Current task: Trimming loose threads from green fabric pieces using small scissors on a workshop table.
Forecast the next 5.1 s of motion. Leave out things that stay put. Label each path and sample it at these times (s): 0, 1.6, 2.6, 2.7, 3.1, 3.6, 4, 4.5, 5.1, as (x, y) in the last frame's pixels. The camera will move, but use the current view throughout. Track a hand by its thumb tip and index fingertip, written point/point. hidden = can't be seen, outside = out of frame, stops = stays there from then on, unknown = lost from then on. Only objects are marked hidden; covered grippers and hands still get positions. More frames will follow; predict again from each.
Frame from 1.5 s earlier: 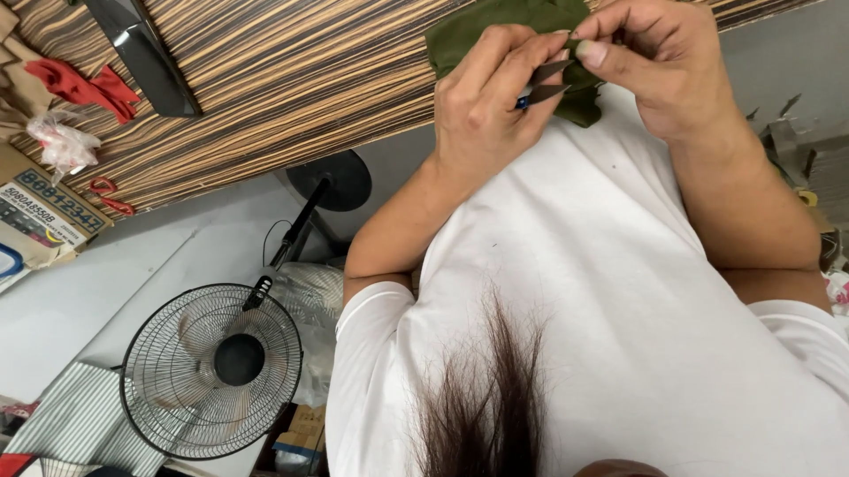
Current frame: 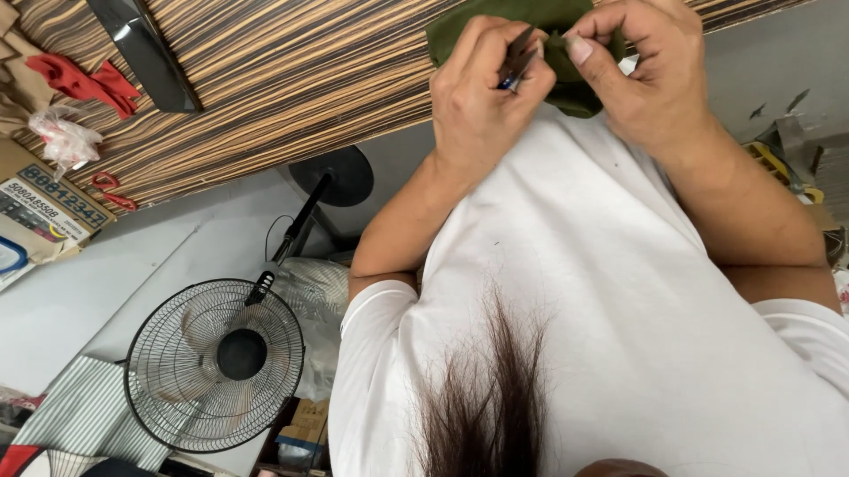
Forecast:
olive green fabric piece: (547, 29) (544, 49) (551, 53) (543, 45) (560, 49) (557, 50) (558, 56) (544, 44) (564, 64)
blue thread snips: (517, 62) (390, 26) stops
left hand: (528, 47)/(529, 35) (514, 13)/(483, 45) (532, 20)/(526, 36) outside/(488, 39) (547, 48)/(553, 49) (535, 30)/(551, 16) (543, 38)/(544, 41) (500, 13)/(502, 8) (546, 41)/(534, 52)
right hand: (574, 32)/(575, 44) (564, 37)/(571, 51) (563, 38)/(568, 50) (571, 33)/(569, 44) (582, 16)/(588, 47) (577, 29)/(579, 43) (572, 31)/(577, 50) (572, 25)/(582, 45) (568, 31)/(578, 51)

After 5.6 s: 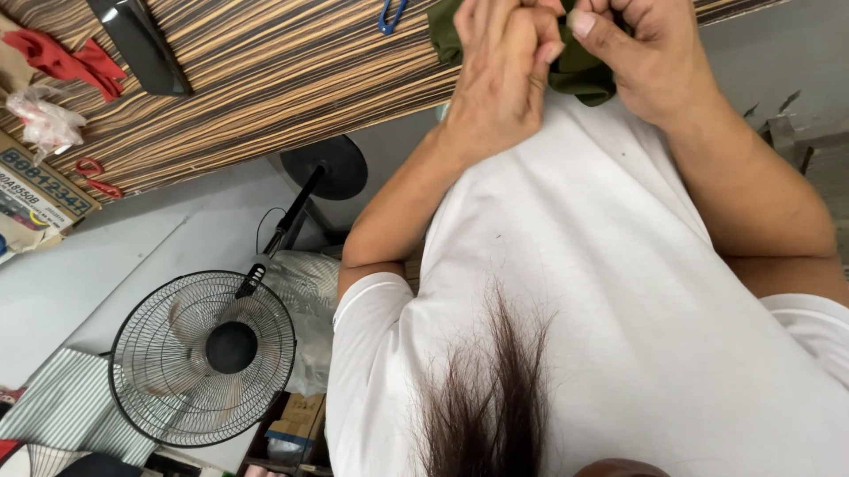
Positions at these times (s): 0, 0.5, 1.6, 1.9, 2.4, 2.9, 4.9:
olive green fabric piece: (570, 53) (529, 25) (544, 27) (543, 27) (547, 38) (566, 38) hidden
blue thread snips: (393, 12) hidden (529, 54) (529, 53) (447, 27) (513, 48) (575, 50)
left hand: (546, 40)/(543, 48) outside (543, 68)/(527, 31) (540, 63)/(527, 30) (482, 7)/outside (554, 42)/(553, 32) (562, 65)/outside
right hand: (576, 12)/(584, 38) (579, 11)/(587, 26) (578, 20)/(589, 40) (577, 19)/(587, 37) (585, 13)/(601, 35) (581, 41)/(601, 15) unknown

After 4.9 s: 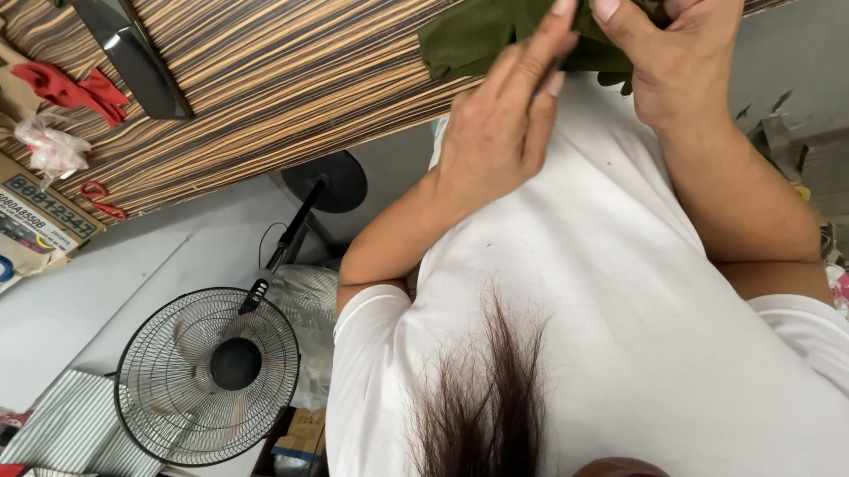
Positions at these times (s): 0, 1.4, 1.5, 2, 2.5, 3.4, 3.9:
olive green fabric piece: hidden (511, 27) (510, 26) (509, 27) (509, 27) (557, 46) (551, 42)
blue thread snips: (552, 69) (560, 49) (559, 48) (558, 41) (558, 38) (499, 37) (452, 28)
left hand: (545, 80)/(558, 11) (566, 70)/(558, 8) (565, 69)/(557, 9) (562, 63)/(555, 8) (558, 60)/(558, 8) (539, 20)/(545, 20) outside/(462, 39)

